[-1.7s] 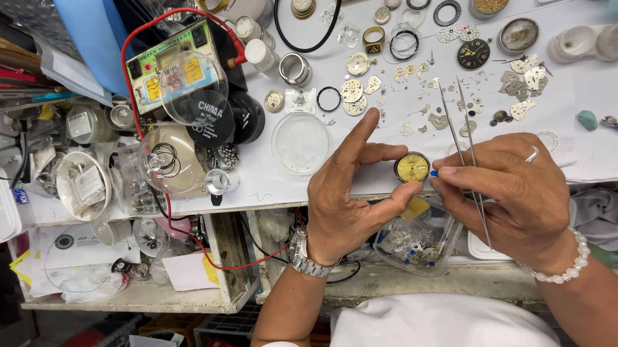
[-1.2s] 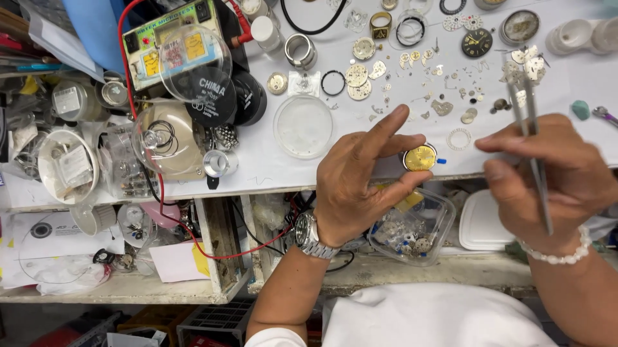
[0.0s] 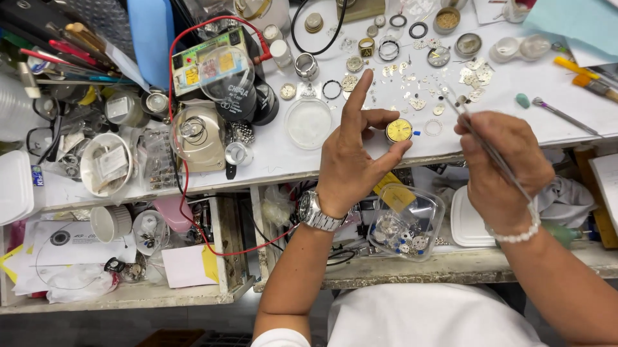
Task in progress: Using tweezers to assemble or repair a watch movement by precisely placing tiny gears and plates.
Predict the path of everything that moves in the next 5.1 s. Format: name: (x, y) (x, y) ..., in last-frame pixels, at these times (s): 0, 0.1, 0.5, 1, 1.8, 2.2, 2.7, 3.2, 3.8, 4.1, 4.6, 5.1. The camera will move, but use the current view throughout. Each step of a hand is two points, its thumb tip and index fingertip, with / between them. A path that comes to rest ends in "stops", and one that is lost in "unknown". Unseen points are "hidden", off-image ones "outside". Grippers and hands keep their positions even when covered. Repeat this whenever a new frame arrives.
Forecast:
steel tweezers: (491, 149) (484, 165) (469, 169) (469, 171) (469, 174) (470, 176) (471, 176) (472, 175) (469, 172) (470, 174) (478, 153) (491, 137)
gold watch dial: (399, 130) (399, 128) (400, 114) (401, 114) (403, 115) (404, 117) (405, 117) (406, 117) (404, 120) (403, 121) (424, 133) (444, 132)
left hand: (408, 142)/(365, 78) (412, 145)/(367, 73) (409, 135)/(369, 71) (410, 135)/(371, 71) (407, 136)/(371, 71) (411, 136)/(365, 73) (411, 139)/(367, 74) (412, 139)/(369, 75) (410, 136)/(362, 75) (406, 136)/(361, 76) (420, 151)/(384, 81) (435, 149)/(404, 73)
right hand: (465, 137)/(477, 124) (456, 147)/(467, 135) (449, 154)/(454, 154) (448, 154)/(454, 156) (447, 159)/(451, 157) (448, 157)/(450, 158) (448, 160)/(449, 161) (450, 159)/(452, 159) (443, 161)/(447, 153) (445, 156)/(449, 155) (426, 161)/(453, 122) (441, 155)/(460, 127)

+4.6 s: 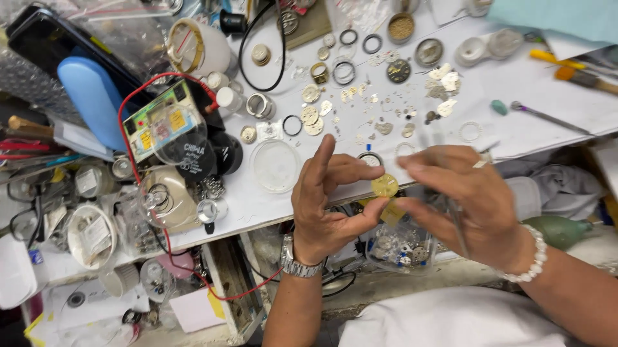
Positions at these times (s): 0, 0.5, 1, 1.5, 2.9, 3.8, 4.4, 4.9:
steel tweezers: (449, 198) (458, 181) (537, 81) (534, 146) (437, 217) (428, 220) (434, 213) (425, 217)
gold watch dial: (384, 185) (404, 187) (483, 91) (476, 89) stops
left hand: (389, 195)/(328, 141) (401, 198)/(346, 134) (397, 176)/(314, 125) (382, 176)/(311, 126) (375, 174)/(322, 125) (370, 176)/(353, 155) (372, 179)/(348, 144) (366, 174)/(356, 156)
right hand: (397, 206)/(414, 169) (410, 200)/(421, 178) (484, 99)/(503, 77) (507, 147)/(487, 122) (402, 197)/(395, 183) (403, 200)/(394, 190) (407, 196)/(400, 187) (405, 195)/(393, 192)

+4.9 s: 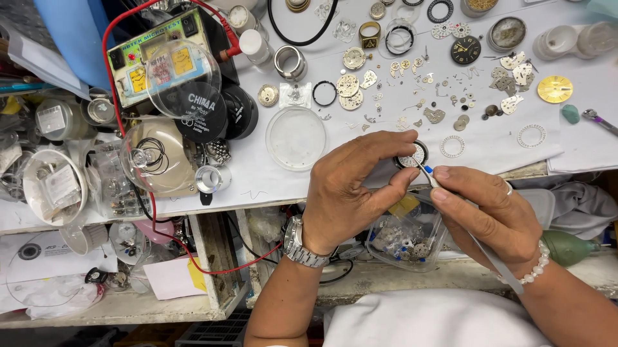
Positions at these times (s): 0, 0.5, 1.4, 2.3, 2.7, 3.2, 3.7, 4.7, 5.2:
steel tweezers: (469, 227) (491, 223) (492, 222) (494, 225) (487, 224) (486, 227) (477, 228) (521, 197) (504, 244)
left hand: (418, 170)/(413, 148) (416, 169)/(414, 149) (416, 173)/(410, 140) (425, 175)/(400, 139) (410, 174)/(409, 150) (420, 178)/(407, 143) (419, 173)/(414, 157) (415, 169)/(395, 124) (430, 170)/(376, 115)
right hand: (445, 197)/(439, 193) (451, 195)/(449, 186) (448, 193)/(448, 187) (453, 195)/(450, 188) (449, 199)/(446, 192) (448, 201)/(445, 195) (442, 199)/(441, 196) (474, 162)/(483, 154) (457, 213)/(462, 202)

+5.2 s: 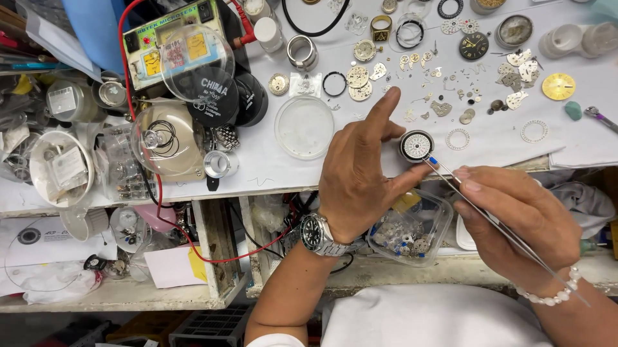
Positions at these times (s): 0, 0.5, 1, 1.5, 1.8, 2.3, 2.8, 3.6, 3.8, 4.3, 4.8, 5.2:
steel tweezers: (507, 231) (498, 234) (498, 233) (480, 235) (477, 233) (533, 214) (558, 213) (541, 200) (559, 182) (500, 126) (492, 111) (483, 112)
white day wheel disc: (416, 146) (418, 149) (419, 150) (418, 148) (419, 150) (480, 122) (488, 124) stops
tiny silver movement plate: hidden hidden hidden hidden hidden hidden (435, 60) (435, 60) (435, 60) (435, 60) (435, 60) (433, 37)
left hand: (437, 160)/(389, 102) (430, 165)/(385, 99) (422, 164)/(391, 98) (430, 168)/(387, 95) (424, 161)/(388, 95) (432, 163)/(392, 97) (423, 156)/(390, 97) (435, 156)/(395, 94) (433, 150)/(392, 93) (435, 152)/(388, 91) (437, 157)/(363, 84) (437, 159)/(364, 84)
right hand: (462, 203)/(468, 191) (453, 204)/(455, 192) (451, 199)/(454, 190) (453, 200)/(444, 195) (453, 199)/(444, 194) (507, 168)/(500, 171) (520, 180)/(532, 165) (513, 179)/(524, 155) (528, 161)/(544, 140) (467, 108)/(477, 97) (465, 93)/(469, 88) (469, 101)/(463, 94)

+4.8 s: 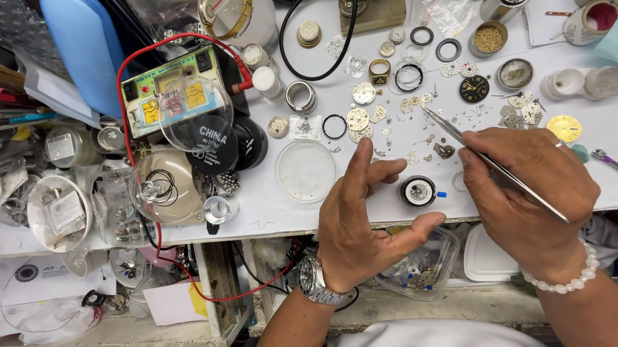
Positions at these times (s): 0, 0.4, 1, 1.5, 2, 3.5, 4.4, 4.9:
steel tweezers: (495, 165) (487, 167) (486, 173) (472, 168) (477, 170) (534, 293) (513, 261) (503, 266)
watch movement in black ring with blue stem: (418, 192) (418, 192) (418, 192) (418, 192) (418, 192) (410, 185) (408, 177) (408, 177)
tiny silver movement plate: (426, 98) (432, 91) (425, 95) (429, 92) (428, 94) (451, 196) (451, 193) (448, 198)
left hand: (442, 214)/(362, 148) (442, 217)/(364, 148) (446, 214)/(370, 146) (448, 213)/(374, 148) (446, 207)/(387, 148) (420, 195)/(376, 152) (445, 211)/(430, 212) (443, 203)/(436, 203)
right hand: (466, 145)/(471, 140) (471, 154)/(465, 148) (467, 162)/(467, 148) (465, 166)/(458, 146) (467, 164)/(463, 148) (500, 268)/(523, 262) (498, 250)/(493, 247) (494, 254)/(486, 253)

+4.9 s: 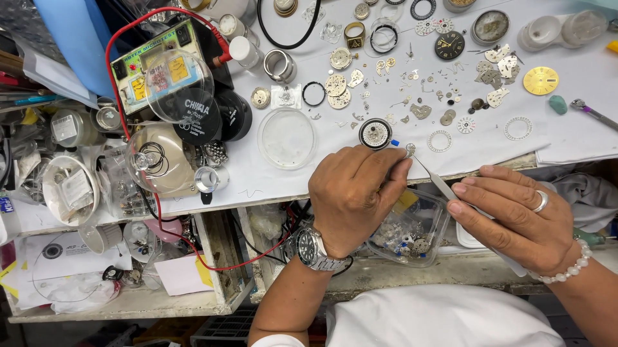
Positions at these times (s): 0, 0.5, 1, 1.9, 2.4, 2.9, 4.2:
steel tweezers: (469, 216) (542, 209) (527, 186) (520, 195) stops
left hand: (407, 156)/(400, 156) (408, 157)/(399, 163) stops
right hand: (463, 206)/(452, 204) (513, 207)/(514, 171) (482, 168)/(476, 142) (446, 168)/(446, 160) stops

